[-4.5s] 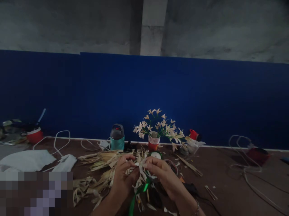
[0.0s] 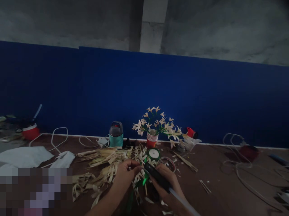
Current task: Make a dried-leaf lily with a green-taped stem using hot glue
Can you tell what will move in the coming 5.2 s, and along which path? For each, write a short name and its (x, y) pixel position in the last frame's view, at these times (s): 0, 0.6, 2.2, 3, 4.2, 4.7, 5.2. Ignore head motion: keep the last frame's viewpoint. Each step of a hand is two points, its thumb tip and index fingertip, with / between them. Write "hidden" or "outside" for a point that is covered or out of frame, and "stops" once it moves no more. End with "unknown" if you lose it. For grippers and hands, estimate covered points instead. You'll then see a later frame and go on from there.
dried-leaf lily flower: hidden (140, 163) (139, 155) (130, 147) stops
black hot glue gun: (158, 178) (158, 178) (167, 185) (173, 174) stops
right hand: (152, 177)/(156, 183) (152, 177)/(156, 184) (170, 192)/(169, 190) (145, 168)/(145, 171) (138, 172)/(135, 172) (137, 172)/(134, 170) (139, 166)/(136, 167)

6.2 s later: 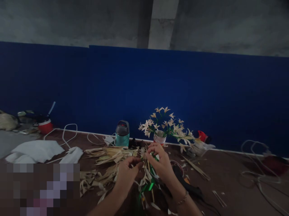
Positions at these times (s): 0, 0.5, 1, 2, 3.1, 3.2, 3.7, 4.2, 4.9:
dried-leaf lily flower: (143, 155) (143, 155) (143, 156) (139, 157) (141, 159) (141, 159) (133, 149) (137, 146) (144, 183)
left hand: (143, 163)/(142, 163) (143, 163)/(142, 162) (143, 163)/(142, 162) (134, 158)/(134, 158) (139, 160)/(138, 161) (138, 160)/(138, 161) (138, 156)/(135, 154) (140, 157)/(139, 158) (139, 161)/(139, 164)
right hand: (148, 153)/(148, 155) (148, 153)/(148, 155) (148, 154)/(148, 155) (149, 155)/(148, 156) (144, 160)/(145, 165) (143, 160)/(145, 165) (142, 163)/(140, 163) (139, 164)/(137, 167) (165, 167)/(161, 169)

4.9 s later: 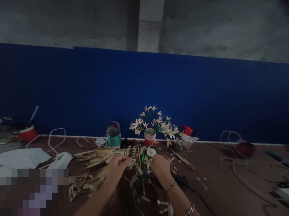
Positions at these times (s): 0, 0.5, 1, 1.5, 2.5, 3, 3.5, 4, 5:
left hand: (130, 159)/(130, 162) (128, 184)/(128, 189) (121, 172)/(122, 174) (117, 180)/(122, 180) (118, 179)/(122, 178) (118, 178)/(122, 179) (117, 178)/(121, 179) (117, 177)/(121, 175) (120, 195)/(129, 194)
right hand: (155, 163)/(152, 164) (137, 163)/(134, 164) (137, 154)/(135, 155) (130, 164)/(128, 165) (134, 159)/(133, 162) (133, 163)/(133, 165) (124, 150)/(123, 152) (128, 149)/(125, 151) (144, 191)/(139, 195)

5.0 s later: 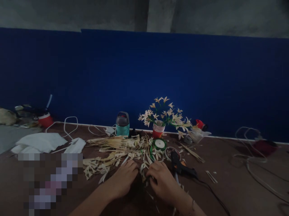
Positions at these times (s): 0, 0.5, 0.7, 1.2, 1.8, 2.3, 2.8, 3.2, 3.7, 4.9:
left hand: (130, 178)/(139, 179) (133, 188)/(138, 186) (133, 192)/(135, 193) (128, 180)/(124, 188) (132, 160)/(131, 161) (131, 158)/(129, 163) (135, 164)/(134, 166) (134, 162)/(133, 162) (135, 163)/(135, 161) (138, 166)/(136, 167)
right hand: (153, 178)/(148, 181) (147, 184)/(144, 185) (142, 182)/(141, 183) (137, 177)/(142, 185) (134, 164)/(132, 167) (135, 171)/(133, 172) (140, 172)/(137, 175) (152, 158)/(149, 157) (159, 150)/(158, 152) (142, 161)/(141, 160)

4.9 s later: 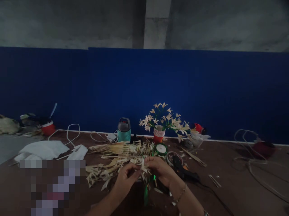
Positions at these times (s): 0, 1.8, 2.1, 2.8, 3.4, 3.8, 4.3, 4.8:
dried-leaf lily flower: (144, 167) (133, 162) (134, 161) (142, 144) (144, 147) stops
left hand: (141, 171)/(139, 173) (135, 163)/(134, 162) (137, 162)/(135, 163) (144, 149)/(147, 151) (146, 153)/(149, 154) (147, 155)/(146, 158) (146, 156)/(148, 159) (147, 153)/(145, 157)
right hand: (144, 165)/(143, 165) (137, 168)/(137, 168) (136, 164)/(137, 169) (145, 157)/(147, 164) (146, 157)/(149, 164) (145, 158)/(148, 164) (145, 160)/(147, 167) (142, 162)/(145, 167)

